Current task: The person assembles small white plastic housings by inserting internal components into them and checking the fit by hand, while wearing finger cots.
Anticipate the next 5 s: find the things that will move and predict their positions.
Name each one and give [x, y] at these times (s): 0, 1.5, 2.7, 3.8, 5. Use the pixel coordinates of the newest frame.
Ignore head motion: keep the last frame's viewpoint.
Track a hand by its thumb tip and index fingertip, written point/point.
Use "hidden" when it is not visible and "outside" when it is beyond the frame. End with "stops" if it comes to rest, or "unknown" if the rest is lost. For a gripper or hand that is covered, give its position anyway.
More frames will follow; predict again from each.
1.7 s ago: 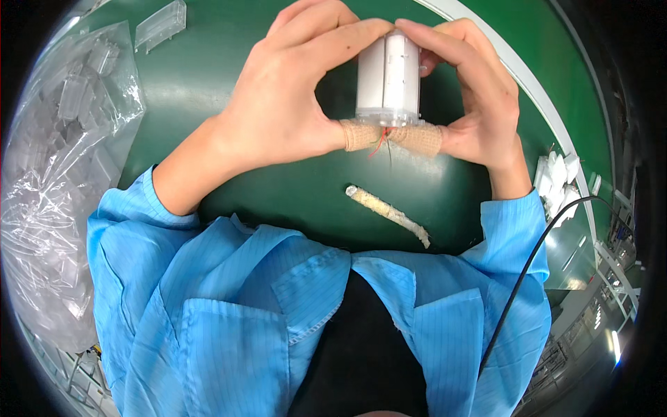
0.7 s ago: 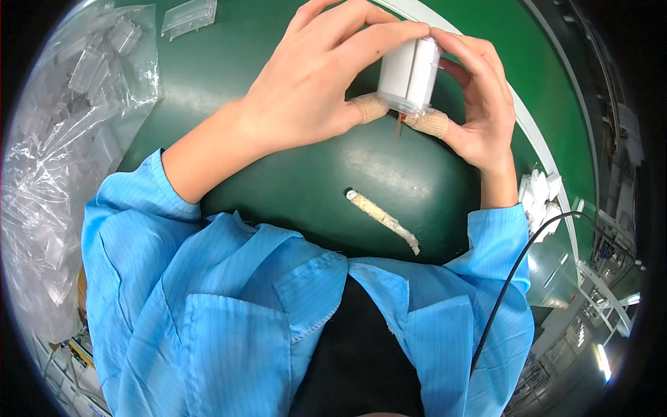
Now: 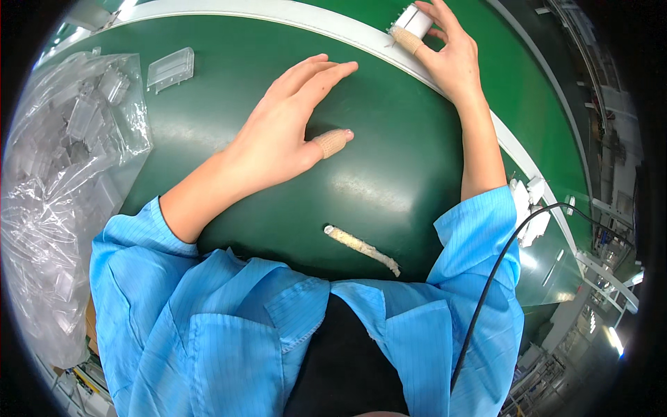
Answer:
white module in clear housing: [413, 23] [498, 105] stops
white component with wires: hidden hidden [342, 56] [431, 42] [413, 58]
clear plastic housing: [170, 69] [170, 69] [170, 69] [346, 72] [347, 84]
left hand: [340, 133]/[354, 65] [347, 101]/[353, 74] [297, 95]/[306, 32] [345, 93]/[359, 50] [355, 111]/[359, 85]
right hand: [400, 37]/outside [376, 44]/[384, 13] [342, 44]/[338, 34] [444, 58]/[427, 35] [415, 68]/[410, 39]

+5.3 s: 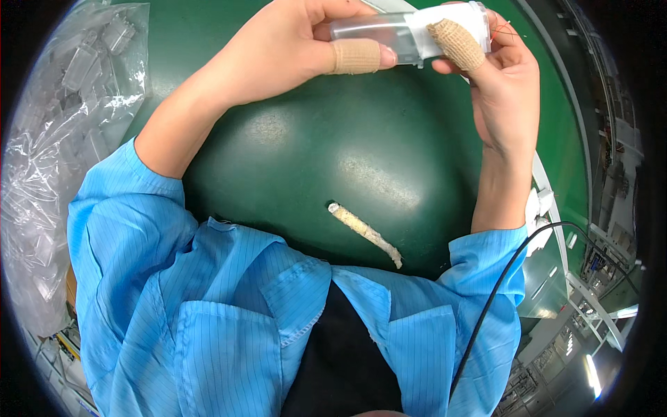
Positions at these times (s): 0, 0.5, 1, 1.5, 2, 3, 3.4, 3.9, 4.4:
white component with wires: [448, 29] [450, 27] [446, 24] [443, 30] [432, 25] [405, 43] [404, 46] [389, 17] [384, 12]
clear plastic housing: [377, 35] [380, 31] [379, 23] [383, 29] [393, 28] [402, 44] [401, 47] [389, 19] [384, 15]
tape-wrapped pointed tool: [367, 232] [367, 232] [367, 232] [367, 232] [367, 232] [367, 232] [367, 232] [367, 232] [381, 202]
left hand: [386, 72]/[401, 53] [392, 58]/[395, 36] [382, 54]/[395, 41] [394, 53]/[396, 34] [373, 112]/[442, 29] [387, 67]/[401, 20] [374, 82]/[413, 15] [365, 72]/outside [370, 48]/outside
right hand: [454, 40]/[454, 14] [455, 37]/[461, 7] [440, 37]/[454, 4] [446, 40]/[449, 16] [459, 34]/[409, 50] [383, 77]/[401, 1] [384, 78]/[397, 7] [374, 224]/[376, 191] [387, 208]/[387, 200]

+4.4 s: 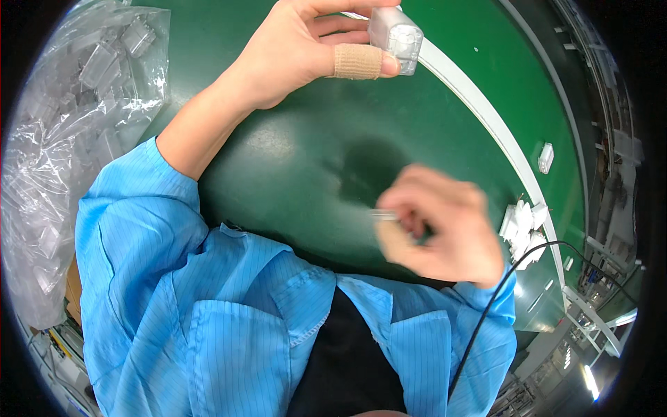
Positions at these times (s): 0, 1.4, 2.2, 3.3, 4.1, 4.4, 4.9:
white component with wires: [397, 40] [404, 51] [420, 77] [409, 103] [408, 118] [404, 118] [404, 108]
clear plastic housing: [396, 41] [404, 53] [417, 82] [403, 102] [404, 117] [400, 118] [400, 106]
tape-wrapped pointed tool: [387, 215] [465, 175] [407, 185] [400, 187] stops
left hand: [383, 74]/[391, 5] [376, 112]/[422, 25] [396, 132]/outside [404, 124]/[418, 87] [399, 138]/[425, 102] [397, 139]/[420, 105] [382, 119]/[407, 85]
right hand: [391, 221]/[392, 214] [440, 186]/[467, 170] [409, 200]/[415, 183] [434, 127]/[441, 85] [432, 138]/[436, 101] [425, 138]/[431, 100] [414, 135]/[425, 106]

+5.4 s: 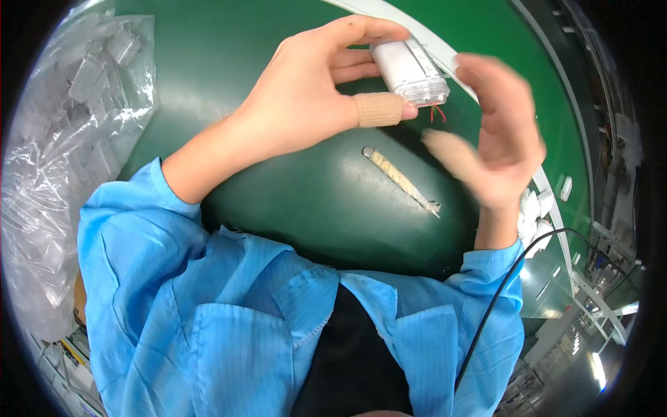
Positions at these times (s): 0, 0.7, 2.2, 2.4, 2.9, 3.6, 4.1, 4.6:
white component with wires: [410, 72] [416, 115] [419, 134] [416, 132] [411, 117] [420, 116] [430, 98] [448, 21]
clear plastic housing: [410, 72] [416, 115] [419, 134] [416, 132] [411, 117] [420, 116] [430, 98] [448, 21]
left hand: [405, 120]/[405, 46] [385, 140]/[434, 72] [386, 161]/[444, 90] [378, 158]/[427, 73] [388, 134]/[420, 59] [408, 106]/[448, 92] [397, 111]/[454, 68] [367, 80]/[363, 13]
right hand: [435, 126]/[458, 68] [394, 172]/[432, 61] [395, 186]/[443, 81] [393, 181]/[441, 83] [403, 159]/[425, 71] [407, 143]/[440, 68] [392, 127]/[457, 38] [428, 41]/outside

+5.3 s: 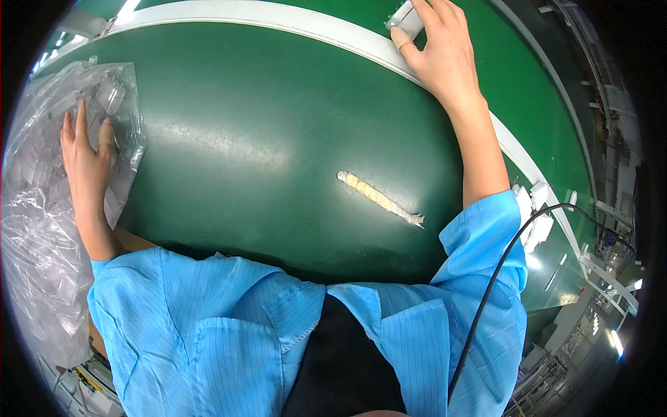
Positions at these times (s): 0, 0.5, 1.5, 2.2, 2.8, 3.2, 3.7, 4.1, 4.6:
white component with wires: [406, 20] [427, 29] stops
clear plastic housing: [406, 20] [427, 29] stops
white component with wires: hidden hidden outside [380, 71] [419, 45] [411, 54] [398, 66] [390, 65] [374, 61]
clear plastic housing: hidden [157, 106] [248, 24] [310, 75] [313, 63] [319, 65] [329, 94] [331, 83] [347, 68]
left hand: [98, 119]/[84, 97] [169, 113]/[165, 78] [256, 23]/[263, 0] [325, 82]/[356, 55] [329, 81]/[328, 40] [341, 88]/[347, 45] [340, 111]/[353, 72] [344, 107]/[352, 75] [346, 108]/[358, 60]
right hand: [402, 32]/outside [322, 120]/[315, 93] outside [401, 31]/[388, 26] [429, 48]/[415, 20] [410, 62]/[399, 27] [396, 77]/[388, 43] [382, 74]/[383, 39] [380, 62]/[363, 66]

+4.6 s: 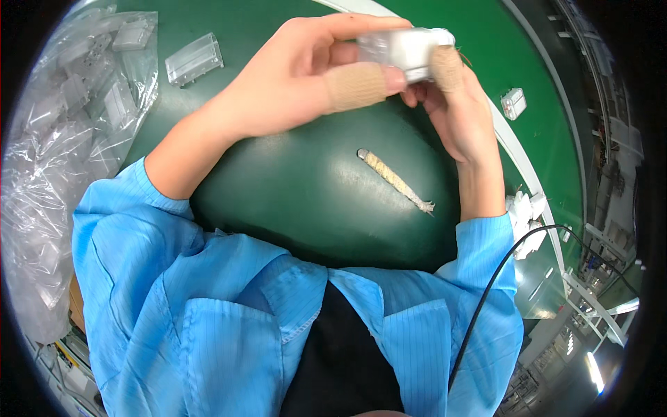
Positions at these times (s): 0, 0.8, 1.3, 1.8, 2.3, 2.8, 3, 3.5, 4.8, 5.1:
tape-wrapped pointed tool: [395, 180] [395, 180] [395, 180] [434, 144] [492, 145] [462, 178] [453, 194] [509, 155] [396, 167] [396, 167]
white component with wires: [421, 52] [396, 64] [390, 56] [386, 48] [388, 49] [394, 59] [394, 59] [389, 58] [404, 101] [402, 105]
clear plastic housing: [394, 52] [394, 64] [388, 56] [385, 48] [388, 51] [394, 61] [394, 61] [389, 61] [397, 100] [396, 105]
left hand: [396, 88]/[409, 47] [390, 75]/[389, 30] [382, 86]/[395, 30] [377, 77]/[377, 18] [368, 113]/[403, 21] [381, 115]/[424, 44] [393, 121]/[423, 29] [383, 111]/[403, 17] [386, 117]/[404, 73] [394, 126]/[407, 85]
right hand: [425, 54]/[403, 55] [378, 105]/[392, 20] [410, 153]/[421, 104] [429, 155]/[423, 147] [460, 137]/[469, 119] [415, 156]/[433, 138] [407, 165]/[423, 146] [478, 147]/[491, 119] [430, 131]/[444, 79] [429, 128]/[437, 88]

